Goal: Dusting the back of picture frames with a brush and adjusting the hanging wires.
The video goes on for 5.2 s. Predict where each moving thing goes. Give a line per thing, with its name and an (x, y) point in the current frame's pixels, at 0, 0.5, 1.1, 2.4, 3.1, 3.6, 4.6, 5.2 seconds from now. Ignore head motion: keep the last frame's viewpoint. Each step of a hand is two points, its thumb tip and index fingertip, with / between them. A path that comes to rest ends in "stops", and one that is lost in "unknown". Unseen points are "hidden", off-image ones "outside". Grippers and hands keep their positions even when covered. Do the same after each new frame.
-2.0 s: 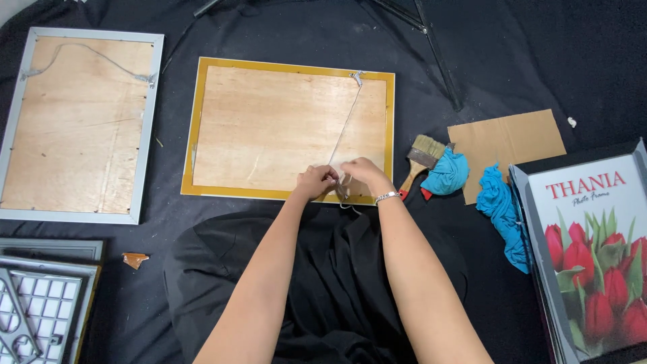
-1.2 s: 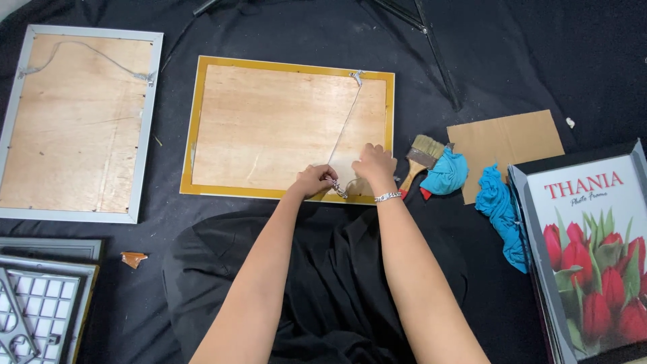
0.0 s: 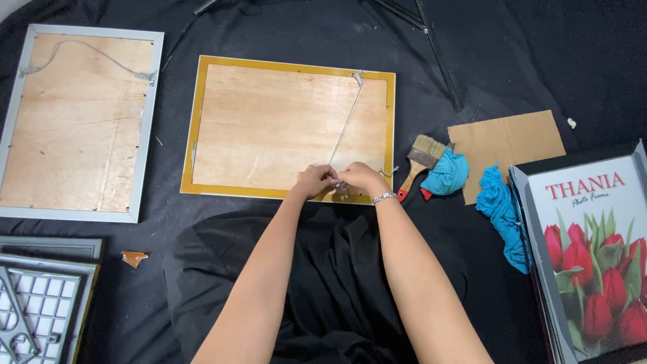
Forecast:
right hand: (339, 181)/(343, 185) (339, 159)/(341, 165) (335, 164)/(337, 173) (335, 174)/(345, 178) (355, 126)/(360, 139) (350, 166)/(349, 171) (343, 178)/(344, 180) (335, 185)/(343, 182)

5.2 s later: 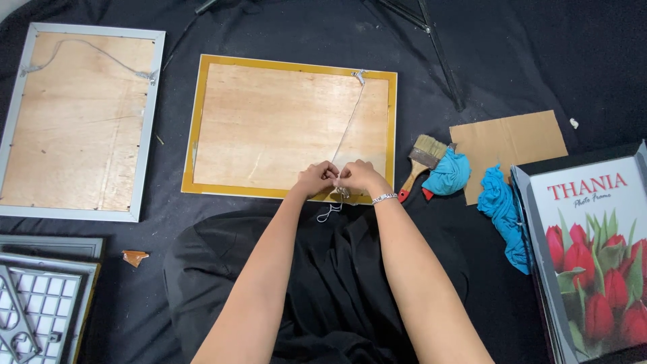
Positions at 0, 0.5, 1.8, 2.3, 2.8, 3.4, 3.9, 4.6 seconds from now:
right hand: (336, 185)/(343, 182) (342, 173)/(346, 178) (350, 159)/(352, 169) (342, 181)/(348, 181) (355, 151)/(352, 158) (408, 115)/(399, 127) (370, 148)/(370, 141) (347, 187)/(346, 185)

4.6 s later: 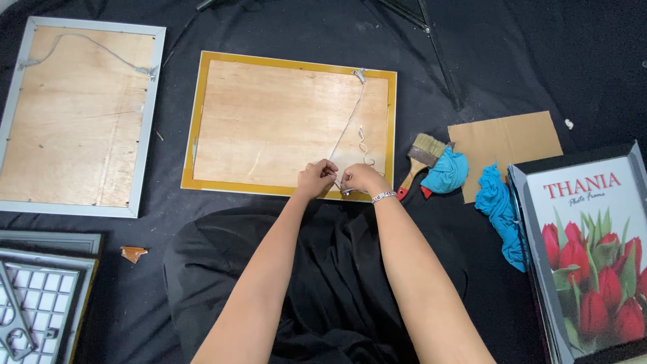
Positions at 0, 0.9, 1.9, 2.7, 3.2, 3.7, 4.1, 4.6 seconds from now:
grey hanging cord: (333, 153) (357, 120) (403, 138) (407, 137) (425, 138) (371, 158) (369, 165) (369, 165)
left hand: (334, 178)/(334, 172) (342, 193)/(340, 188) (326, 170)/(323, 170) (353, 186)/(351, 162) (340, 165)/(349, 169) (310, 183)/(298, 148) (301, 183)/(285, 165) (257, 173)/(234, 179)
right hand: (345, 186)/(344, 184) (373, 112)/(373, 111) (416, 97)/(416, 97) (419, 99)/(420, 97) (445, 101)/(443, 102) (380, 130)/(378, 129) (382, 149)/(395, 143) (393, 150)/(400, 156)

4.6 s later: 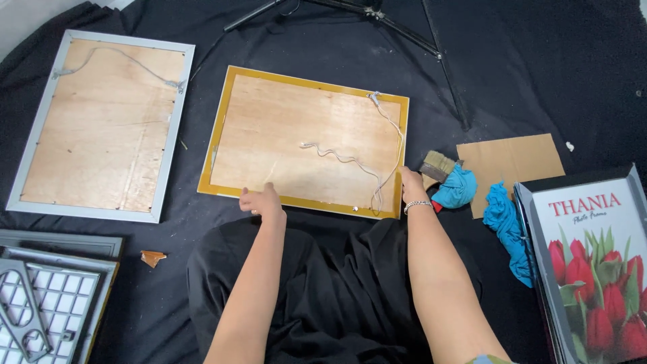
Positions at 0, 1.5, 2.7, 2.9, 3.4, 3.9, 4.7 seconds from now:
yellow-edged picture frame: (308, 142) (299, 144) (343, 183) (339, 183) (334, 141) (341, 122) (321, 132)
left hand: (269, 183)/(246, 189) (255, 168)/(256, 176) (264, 176)/(263, 179) (259, 169)/(263, 176) (244, 168)/(269, 169) (209, 177)/(249, 157) (247, 163)/(237, 160)
right hand: (399, 165)/(406, 171) (375, 172)/(383, 191) (427, 140)/(411, 148) (411, 149)/(409, 155) (411, 139)/(404, 145) (411, 141)/(411, 145) (382, 140)/(375, 154)

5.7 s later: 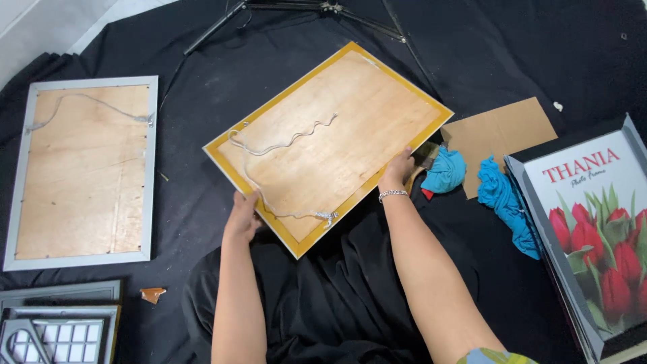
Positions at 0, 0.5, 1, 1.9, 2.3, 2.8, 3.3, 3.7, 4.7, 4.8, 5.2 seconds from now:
yellow-edged picture frame: (327, 147) (332, 126) (325, 123) (310, 124) (308, 129) (319, 133) (320, 129) stops
grey hanging cord: (246, 150) (246, 150) (246, 150) (246, 150) (246, 150) (246, 150) (246, 150) (227, 95) (236, 101) (236, 103) (228, 100)
wooden paintbrush with red tip: (423, 162) (423, 162) (423, 162) (423, 162) (424, 153) (429, 138) stops
left hand: (258, 187)/(246, 184) (257, 179)/(247, 177) (251, 179)/(237, 170) (216, 175)/(214, 172) (211, 184)/(209, 180) (239, 189)/(226, 177) (249, 180)/(248, 180) (274, 190)/(278, 189) (284, 194)/(283, 188) stops
right hand: (410, 144)/(405, 152) (405, 152)/(398, 160) (365, 178)/(361, 182) (432, 162)/(448, 166) (425, 169)/(437, 169) (430, 151)/(442, 140) (310, 156)/(307, 151) (292, 192)/(285, 180) (289, 195)/(289, 191) stops

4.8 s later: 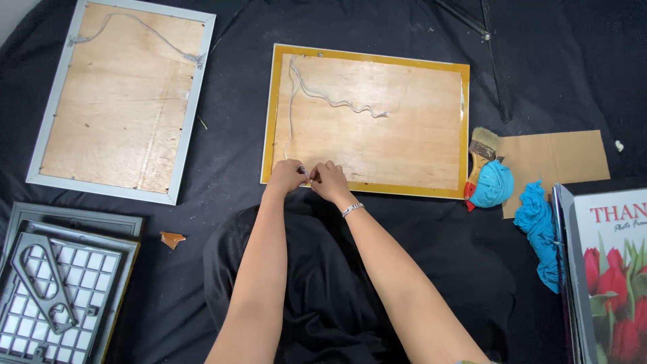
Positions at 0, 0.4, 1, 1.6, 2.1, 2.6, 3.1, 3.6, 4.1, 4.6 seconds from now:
right hand: (312, 184)/(315, 179) (316, 182)/(315, 176) (310, 183)/(310, 178) (312, 176)/(314, 176) (312, 181)/(313, 179) (313, 178)/(314, 178) (313, 177)/(316, 179) (306, 184)/(311, 179) (314, 164)/(311, 170) (310, 181)/(314, 180)

